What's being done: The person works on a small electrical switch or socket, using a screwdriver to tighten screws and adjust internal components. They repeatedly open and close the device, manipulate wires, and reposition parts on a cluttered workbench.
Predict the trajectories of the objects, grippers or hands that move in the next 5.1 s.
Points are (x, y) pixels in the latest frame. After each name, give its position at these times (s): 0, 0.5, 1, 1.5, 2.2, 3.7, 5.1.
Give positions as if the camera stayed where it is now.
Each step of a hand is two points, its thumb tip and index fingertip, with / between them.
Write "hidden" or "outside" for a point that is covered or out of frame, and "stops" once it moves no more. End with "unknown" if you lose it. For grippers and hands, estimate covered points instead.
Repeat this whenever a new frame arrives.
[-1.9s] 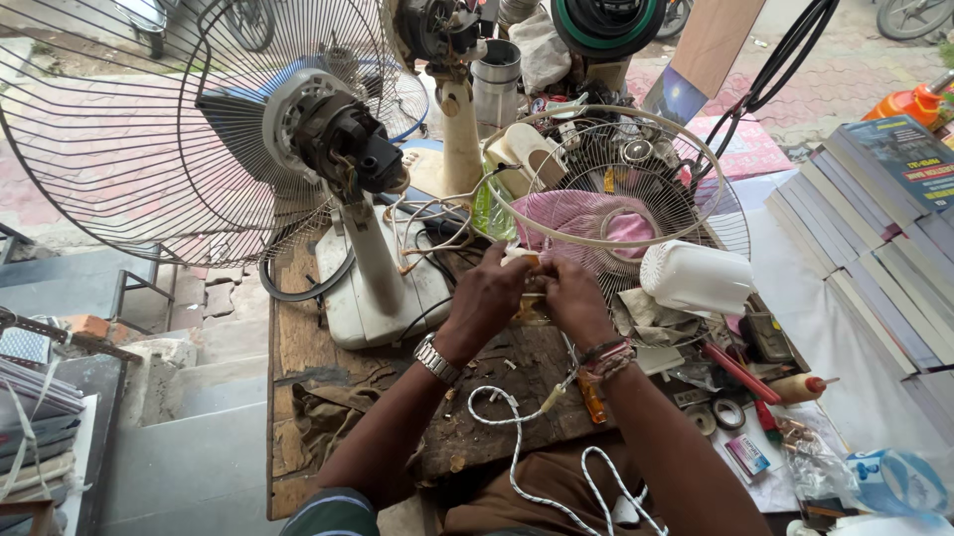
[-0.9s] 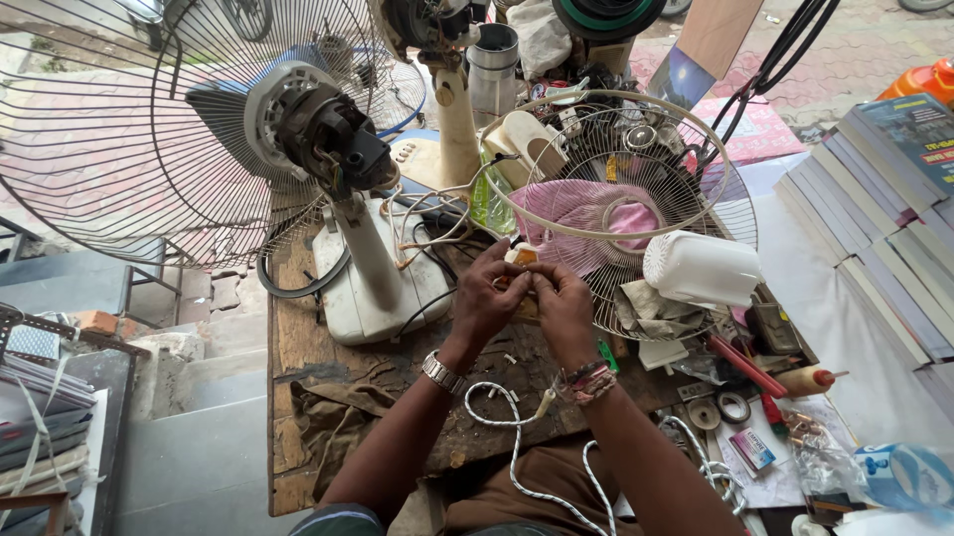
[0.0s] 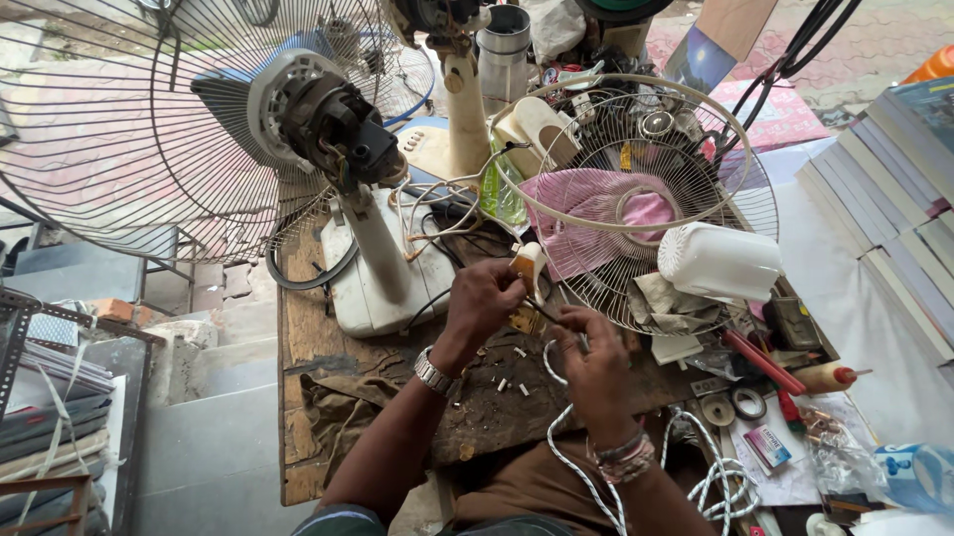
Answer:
left hand: (521, 280)/(524, 287) (521, 280)/(524, 281) (524, 275)/(523, 278) (525, 292)/(530, 287) (532, 309)/(525, 283) (533, 321)/(532, 297) (532, 324)/(530, 297)
right hand: (553, 327)/(561, 317) (538, 337)/(544, 328) (540, 325)/(553, 326) (547, 327)/(560, 332) (551, 327)/(557, 331) (551, 335)/(558, 342) (547, 339)/(556, 345)

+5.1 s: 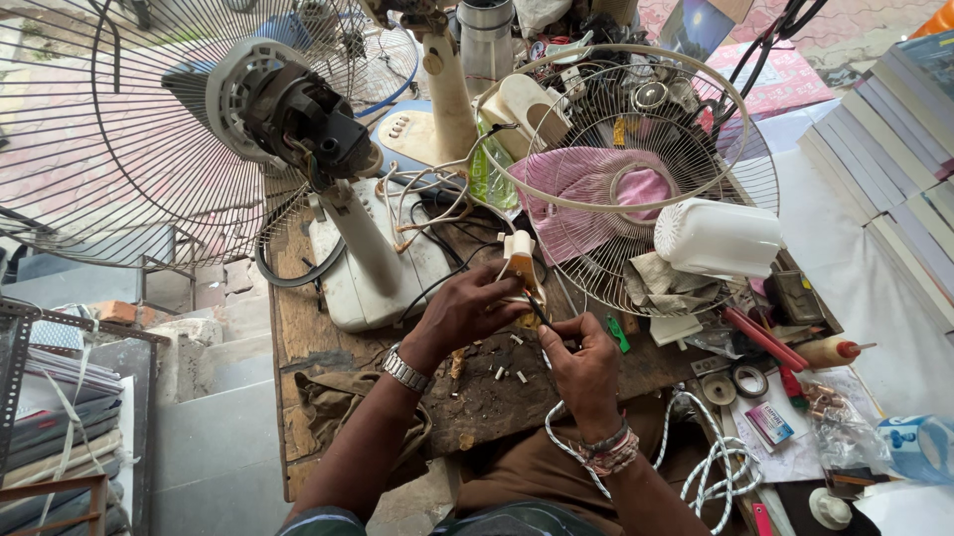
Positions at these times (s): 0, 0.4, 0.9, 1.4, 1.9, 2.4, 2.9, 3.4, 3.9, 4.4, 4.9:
orange-handled screwdriver: hidden hidden hidden hidden hidden hidden (596, 357) (610, 340) (688, 265) (614, 268) (611, 256)
right hand: (543, 327)/(552, 333) (547, 334)/(556, 338) (547, 333)/(551, 308) (539, 331)/(543, 302) (538, 322)/(540, 295) (540, 320)/(541, 295) (619, 348)/(628, 331) (621, 367)/(634, 346) (682, 269)/(764, 220) (606, 271)/(640, 217) (606, 257)/(637, 199)

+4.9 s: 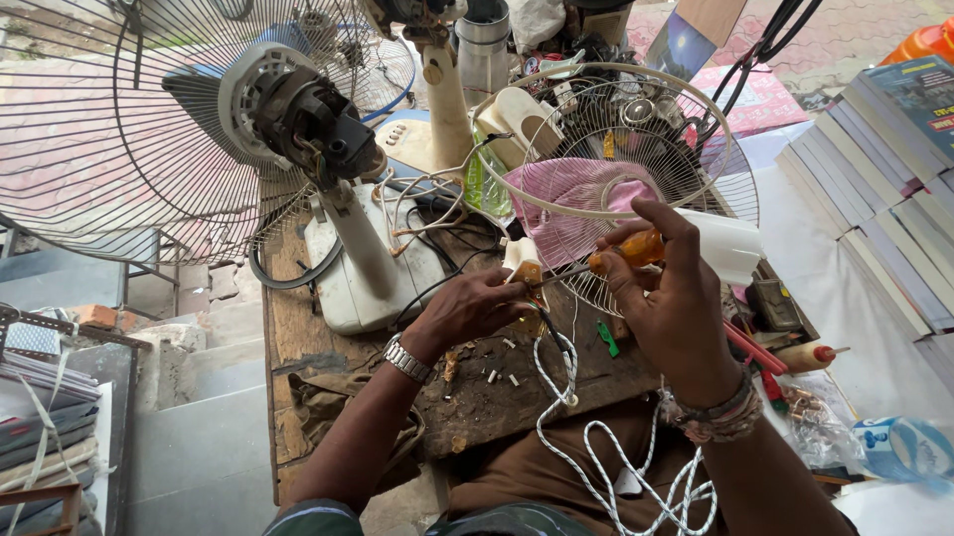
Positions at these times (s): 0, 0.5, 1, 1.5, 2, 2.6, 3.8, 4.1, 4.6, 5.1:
orange-handled screwdriver: (614, 256) (614, 258) (597, 256) (585, 261) (591, 261) (574, 274) (579, 263) (576, 263) stops
right hand: (607, 258)/(638, 203) (605, 261)/(630, 212) (588, 267)/(604, 203) (571, 271)/(587, 213) (575, 277)/(595, 219) (552, 290)/(560, 219) (554, 284)/(555, 227) (556, 279)/(558, 222) (552, 276)/(563, 210) (550, 279)/(546, 212)

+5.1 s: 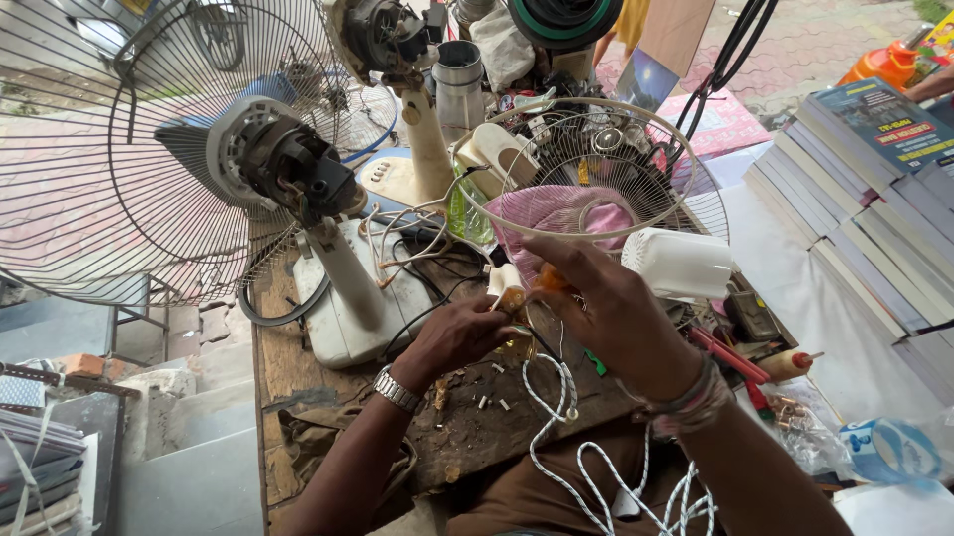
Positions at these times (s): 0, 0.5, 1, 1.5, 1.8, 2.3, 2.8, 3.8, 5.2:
cream and orange electrical socket: (508, 290) (510, 290) (509, 291) (509, 293) (509, 292) (504, 286) (495, 282) (495, 275) (475, 285)
white braided power cord: (534, 445) (533, 445) (534, 445) (533, 447) (533, 444) (537, 443) (547, 439) (550, 429) (535, 441)
orange-handled screwdriver: (550, 278) (549, 278) (546, 278) (547, 287) (554, 280) (664, 315) (630, 389) (572, 364) (572, 364)
red screwdriver with green cap: (757, 398) (757, 398) (757, 398) (757, 398) (757, 398) (757, 398) (757, 398) (748, 383) (793, 419)
left hand: (513, 335)/(507, 330) (514, 336)/(508, 329) (515, 337)/(510, 330) (518, 341)/(506, 334) (513, 338)/(506, 331) (506, 331)/(501, 320) (501, 320)/(489, 312) (500, 311)/(487, 296) (493, 312)/(463, 250)
right hand: (532, 299)/(525, 236) (529, 297)/(535, 235) (529, 299)/(524, 236) (533, 303)/(528, 241) (537, 301)/(539, 234) (655, 326)/(704, 298) (630, 408)/(646, 401) (745, 392)/(755, 384) (796, 441)/(819, 446)

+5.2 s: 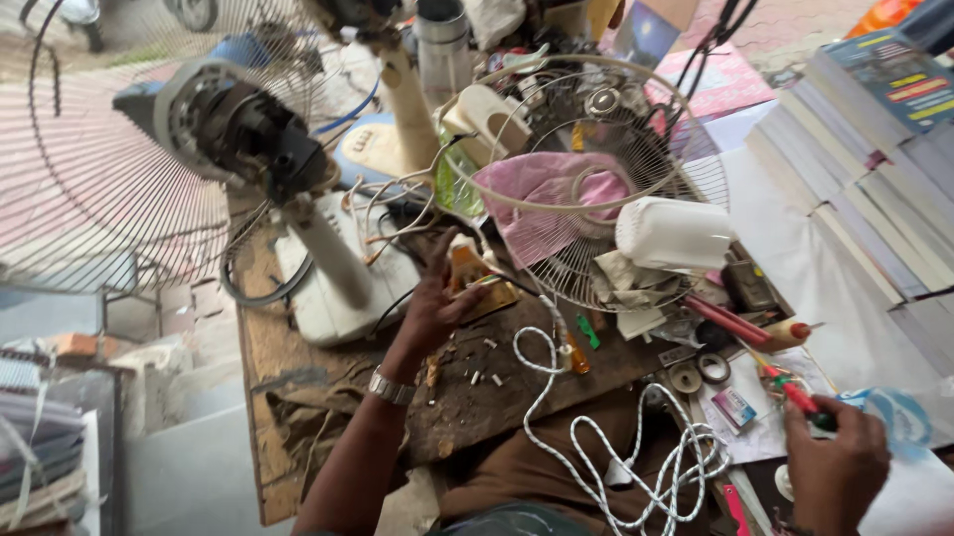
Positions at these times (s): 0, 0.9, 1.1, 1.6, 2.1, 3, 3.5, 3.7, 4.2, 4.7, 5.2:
cream and orange electrical socket: (465, 262) (498, 271) (503, 267) (498, 264) (492, 263) (493, 260) (482, 256) (483, 256) (492, 258) (499, 258) (501, 259)
white braided power cord: (528, 420) (527, 422) (552, 380) (544, 395) (539, 403) (530, 418) (551, 389) (527, 429) stops
orange-handled screwdriver: (572, 348) (572, 348) (572, 348) (572, 348) (572, 348) (572, 348) (572, 348) (572, 348) (595, 345) (706, 288) (616, 280)
red screwdriver with green cap: (790, 392) (539, 389) (504, 388) (468, 377) (464, 387) (445, 363) (404, 356) (397, 354) (405, 347) (417, 341) (417, 345)
left hand: (484, 290)/(452, 227) (535, 308)/(504, 259) (536, 304)/(499, 264) (529, 297)/(494, 264) (523, 295)/(488, 247) (516, 284)/(486, 250) (488, 270)/(477, 232) (488, 272)/(478, 234) (502, 274)/(497, 234) (514, 275)/(515, 239) (515, 280)/(515, 243)
right hand: (792, 412)/(816, 418) (545, 436)/(542, 422) (483, 447)/(469, 416) (418, 427)/(391, 394) (410, 444)/(385, 411) (386, 422)/(357, 388) (449, 431)/(444, 381) (606, 343)/(620, 326) (597, 358)/(608, 343) (738, 296)/(826, 273) (619, 285)/(656, 243)

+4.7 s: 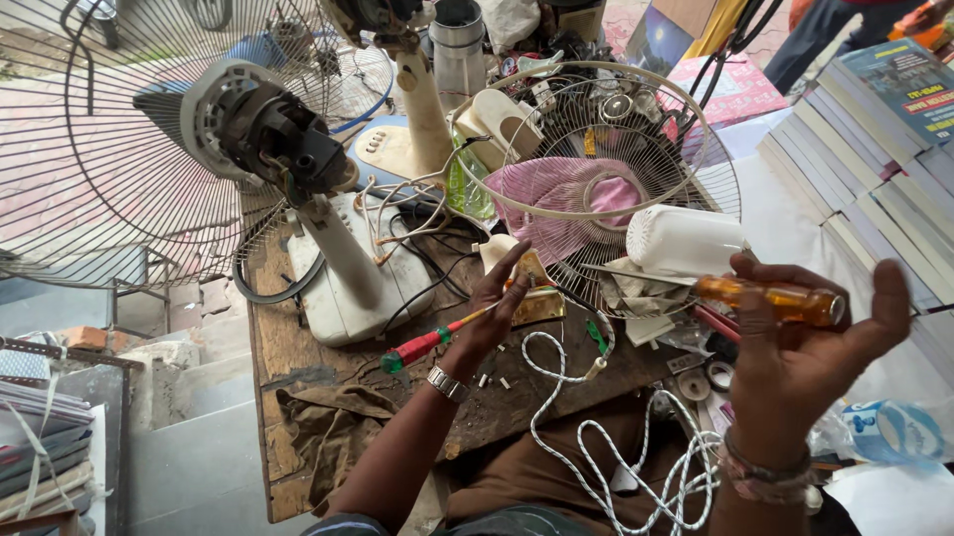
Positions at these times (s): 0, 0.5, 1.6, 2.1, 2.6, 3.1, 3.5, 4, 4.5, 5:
orange-handled screwdriver: (724, 292) (638, 283) (609, 255) (632, 259) (566, 313) (554, 309) (555, 313) (554, 316) (562, 313) (603, 300)
red screwdriver with green cap: (432, 339) (431, 343) (432, 335) (423, 336) (424, 344) (422, 314) (449, 355) (413, 320) (432, 338) (439, 348)
left hand: (528, 277)/(528, 241) (528, 281)/(529, 245) (530, 277)/(532, 242) (524, 275)/(525, 239) (522, 277)/(520, 240) (507, 267)/(501, 234) (516, 288)/(516, 258) (506, 266)/(500, 238) (524, 282)/(519, 248) (521, 284)/(526, 248)
right hand: (756, 301)/(846, 279) (636, 288)/(674, 247) (592, 268)/(599, 212) (618, 273)/(656, 223) (544, 331)/(557, 275) (542, 317)/(549, 268) (558, 321)/(546, 268) (541, 320)/(543, 269) (558, 316)/(549, 268) (599, 327)/(588, 274)

